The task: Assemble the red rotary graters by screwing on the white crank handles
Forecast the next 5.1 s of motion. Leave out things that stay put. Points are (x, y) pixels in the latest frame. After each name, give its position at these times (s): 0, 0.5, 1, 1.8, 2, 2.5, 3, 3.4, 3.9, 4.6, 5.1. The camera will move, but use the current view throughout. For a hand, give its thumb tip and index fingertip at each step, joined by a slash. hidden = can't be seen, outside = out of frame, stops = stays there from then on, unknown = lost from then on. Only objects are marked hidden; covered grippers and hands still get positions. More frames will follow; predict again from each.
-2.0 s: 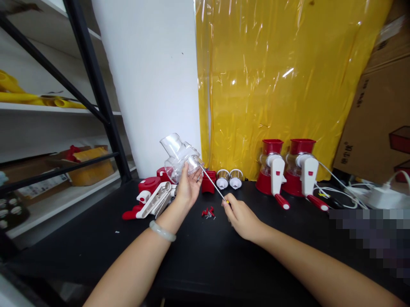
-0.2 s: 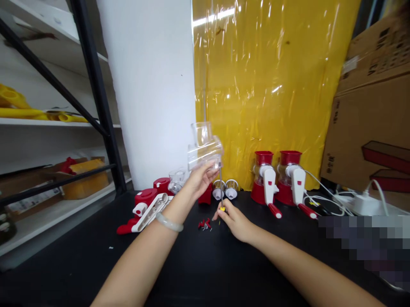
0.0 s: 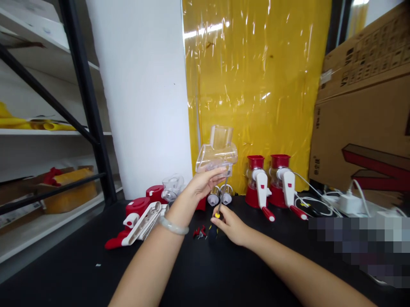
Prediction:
clear plastic grater housing: (217, 152) (208, 153) (204, 151) stops
black and yellow screwdriver: (218, 211) (210, 214) (216, 210) stops
left hand: (226, 169)/(224, 164) (217, 169)/(216, 163) (211, 168)/(211, 163) stops
right hand: (212, 219)/(214, 217) (205, 239)/(201, 224) (211, 231)/(215, 227) (210, 238)/(210, 210) (212, 232)/(208, 211) (210, 230)/(212, 208) (212, 228)/(212, 204) stops

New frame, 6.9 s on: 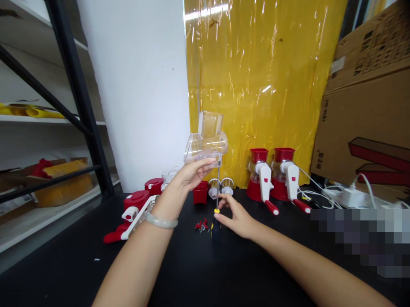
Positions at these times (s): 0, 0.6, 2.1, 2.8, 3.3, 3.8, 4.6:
clear plastic grater housing: (207, 141) (207, 141) (184, 132) (204, 144) (218, 164) (208, 165) (201, 169)
black and yellow screwdriver: (217, 207) (216, 206) (236, 182) (232, 207) (232, 206) stops
left hand: (215, 160)/(214, 156) (215, 160)/(213, 155) (197, 146)/(193, 143) (214, 163)/(206, 151) (215, 183)/(210, 166) (201, 183)/(202, 167) (198, 179)/(191, 159)
right hand: (215, 217)/(216, 198) (214, 223)/(211, 200) (232, 191)/(236, 196) (237, 209)/(235, 204) (237, 206)/(236, 203) (234, 218)/(237, 219) (210, 183)/(211, 176)

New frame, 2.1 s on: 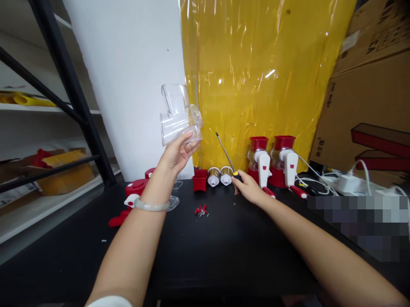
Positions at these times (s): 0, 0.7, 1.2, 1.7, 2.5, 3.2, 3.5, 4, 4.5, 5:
clear plastic grater housing: (180, 119) (201, 131) (216, 153) (206, 154) (199, 158) (221, 163) (235, 165) (226, 171) (223, 155) (221, 147)
black and yellow screwdriver: (234, 170) (229, 194) (230, 193) stops
left hand: (194, 133)/(190, 131) (211, 151)/(204, 139) (213, 172)/(208, 155) (200, 171)/(200, 155) (196, 167)/(189, 148) (226, 180)/(224, 158) (226, 182)/(226, 173) (221, 178)/(221, 168) (209, 150)/(210, 146) (226, 162)/(213, 134)
right hand: (230, 179)/(233, 183) (234, 196)/(233, 191) (235, 193)/(233, 191) (232, 204)/(234, 205) (208, 171)/(209, 165) (213, 163)/(206, 152) (214, 169)/(210, 163) (217, 163)/(213, 153) (229, 141)/(227, 129) (241, 126)/(229, 124)

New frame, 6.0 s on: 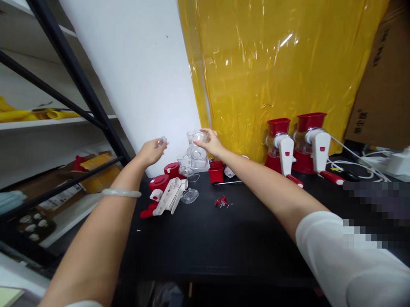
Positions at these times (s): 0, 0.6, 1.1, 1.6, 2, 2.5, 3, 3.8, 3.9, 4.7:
clear plastic grater housing: (199, 148) (199, 155) (198, 155) (199, 162) stops
clear round plastic cover: (193, 177) (193, 177) (193, 177) (193, 177) (193, 177) (193, 177) (193, 178) (194, 180) (194, 182) (195, 186)
left hand: (168, 142)/(167, 141) (187, 163)/(185, 164) (186, 161)/(180, 164) (184, 162)/(179, 165) (183, 163)/(179, 166) (181, 158)/(180, 160) (189, 181)/(189, 179) unknown
right hand: (192, 143)/(199, 131) (195, 151)/(200, 139) (195, 153)/(199, 141) (196, 162)/(199, 149) (196, 164)/(199, 151) (197, 164)/(199, 148) (196, 161)/(196, 152) (192, 190)/(187, 172) (195, 192)/(190, 176) (198, 198)/(192, 184)

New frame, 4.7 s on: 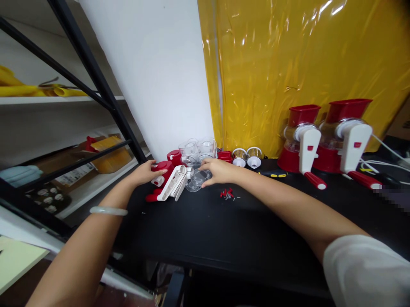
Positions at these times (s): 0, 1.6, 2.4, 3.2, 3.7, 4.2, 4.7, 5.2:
clear round plastic cover: (201, 175) (195, 183) (197, 166) (199, 173) (200, 177) stops
left hand: (167, 171)/(157, 162) (177, 164)/(169, 167) (196, 170)/(192, 171) (193, 175)/(189, 171) (186, 174)/(185, 174) stops
right hand: (203, 188)/(197, 173) (197, 195)/(192, 192) (197, 166)/(194, 158) (194, 183)/(192, 162) (197, 185)/(198, 172) (198, 189)/(198, 174) stops

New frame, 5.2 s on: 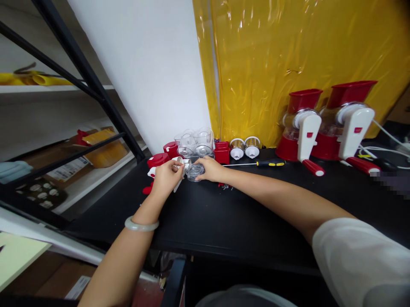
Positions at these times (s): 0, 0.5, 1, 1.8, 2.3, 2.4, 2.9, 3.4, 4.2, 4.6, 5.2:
red rotary grater with white crank: (300, 132) (300, 132) (300, 132) (298, 132) (311, 130) (316, 130) (288, 161) (270, 160) (265, 162) stops
red food pusher: (304, 99) (304, 99) (304, 99) (302, 96) (320, 83) (326, 77) (285, 106) (273, 116) (271, 117) (259, 70) (235, 93)
left hand: (185, 166)/(183, 167) (184, 166)/(182, 167) (180, 161)/(179, 163) (212, 151)/(212, 154) (208, 148)/(206, 144) (213, 148)/(209, 138) (291, 170)/(268, 140) (263, 156)/(257, 130) (246, 138)/(243, 111) (257, 104)/(259, 38) (236, 115)/(235, 93)
right hand: (196, 181)/(194, 166) (195, 182)/(194, 165) (212, 150)/(212, 137) (290, 100)/(307, 83) (304, 89)/(324, 71) (304, 86)/(326, 70) (264, 107)/(288, 90) (256, 112)/(276, 105) (272, 112)/(268, 88) (237, 79)/(251, 32) (225, 106)/(225, 67)

